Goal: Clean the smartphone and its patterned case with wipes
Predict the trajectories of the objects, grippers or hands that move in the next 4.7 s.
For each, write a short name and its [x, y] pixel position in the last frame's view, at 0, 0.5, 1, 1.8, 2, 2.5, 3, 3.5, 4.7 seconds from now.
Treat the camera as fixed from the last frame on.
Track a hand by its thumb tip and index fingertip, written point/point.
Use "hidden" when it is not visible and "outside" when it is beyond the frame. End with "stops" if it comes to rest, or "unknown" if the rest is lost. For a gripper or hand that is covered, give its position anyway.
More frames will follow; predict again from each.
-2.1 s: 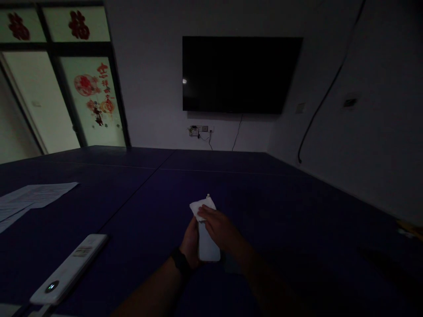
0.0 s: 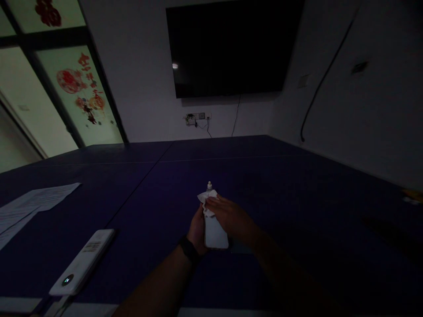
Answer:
white wipe: [208, 202] [207, 209] [208, 204] [209, 205] [208, 211] [209, 205] [210, 211] [213, 209] [211, 208]
right hand: [216, 215]/[201, 207] [216, 221]/[201, 215] [216, 217]/[202, 210] [217, 216]/[206, 208] [215, 223]/[205, 220] [218, 220]/[204, 212] [217, 223]/[205, 216] [221, 220]/[206, 211] [220, 218]/[206, 211]

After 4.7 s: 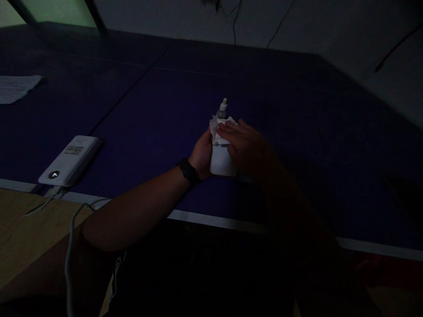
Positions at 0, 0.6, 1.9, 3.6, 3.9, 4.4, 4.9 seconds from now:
white wipe: [221, 130] [218, 137] [217, 135] [216, 144] [216, 143] [225, 132] [225, 137]
left hand: [215, 127]/[236, 127] [213, 127]/[232, 125] [215, 129]/[229, 127] [211, 130]/[228, 132] [209, 132]/[226, 133] [209, 127]/[231, 130] [203, 126]/[224, 125]
right hand: [229, 145]/[213, 134] [227, 148]/[212, 142] [228, 148]/[209, 140] [223, 153]/[207, 144] [222, 152]/[210, 145] [235, 144]/[223, 131] [226, 152]/[217, 143]

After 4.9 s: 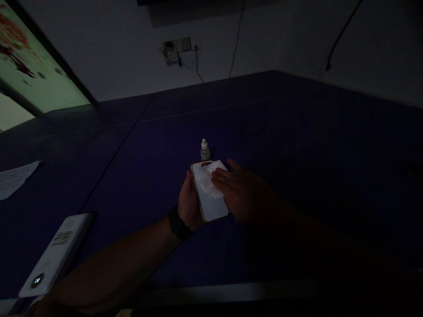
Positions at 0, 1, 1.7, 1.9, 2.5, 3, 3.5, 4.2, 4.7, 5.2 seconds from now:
white wipe: [213, 180] [206, 188] [206, 195] [205, 193] [207, 199] [205, 196] [208, 193] [212, 194] [208, 211] [210, 213]
left hand: [190, 172]/[210, 164] [192, 172]/[211, 166] [192, 172]/[214, 168] [193, 173]/[211, 167] [193, 173]/[214, 169] [194, 173]/[215, 170] [194, 173]/[214, 170] [191, 173]/[214, 169] [189, 172]/[215, 172] [190, 170]/[219, 176]
right hand: [219, 197]/[208, 188] [220, 200]/[206, 190] [220, 206]/[203, 196] [219, 201]/[201, 193] [214, 204]/[200, 196] [214, 205]/[199, 196] [217, 202]/[200, 196] [222, 202]/[208, 192] [213, 220]/[200, 206] [215, 218]/[201, 212]

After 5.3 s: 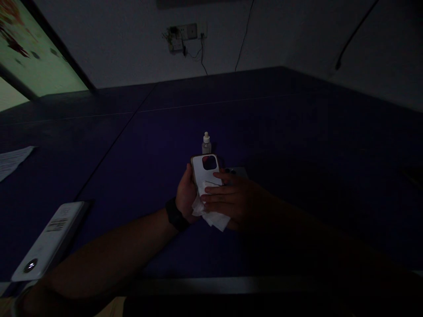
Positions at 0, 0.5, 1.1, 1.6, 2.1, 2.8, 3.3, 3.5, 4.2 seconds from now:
white wipe: [211, 206] [209, 200] [207, 199] [219, 194] [218, 205] [215, 203] [216, 193] [216, 207] [219, 202]
right hand: [214, 216]/[202, 207] [214, 209]/[202, 199] [211, 210]/[201, 199] [226, 203]/[215, 200] [226, 206]/[214, 204] [219, 202]/[212, 206] [222, 203]/[209, 193] [219, 215]/[210, 201] [218, 216]/[212, 204]

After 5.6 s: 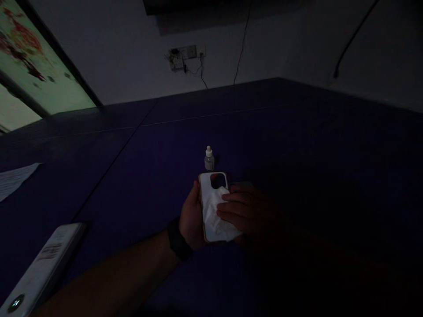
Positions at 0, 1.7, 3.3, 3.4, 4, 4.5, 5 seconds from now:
white wipe: [221, 215] [221, 229] [223, 231] [219, 234] [222, 213] [222, 218] [220, 228]
right hand: [224, 238]/[212, 219] [230, 243]/[216, 231] [224, 240]/[212, 230] [221, 239]/[210, 233] [229, 223]/[214, 215] [229, 231]/[214, 219] [224, 239]/[211, 227]

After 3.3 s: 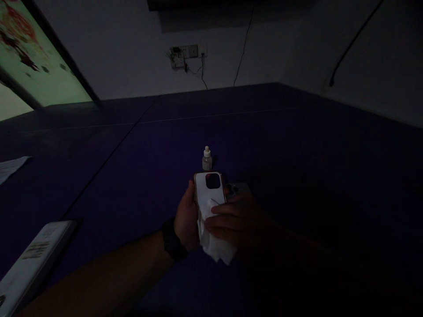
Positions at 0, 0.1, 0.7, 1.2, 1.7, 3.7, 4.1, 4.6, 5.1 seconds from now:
white wipe: [217, 233] [214, 236] [218, 214] [217, 220] [215, 230] [216, 227] [217, 227] [218, 237] [216, 236]
right hand: [219, 242]/[207, 231] [216, 241]/[204, 234] [224, 225]/[209, 216] [223, 233]/[209, 220] [219, 241]/[206, 229] [222, 238]/[209, 226] [222, 242]/[208, 228] [225, 248]/[214, 235] [221, 247]/[211, 235]

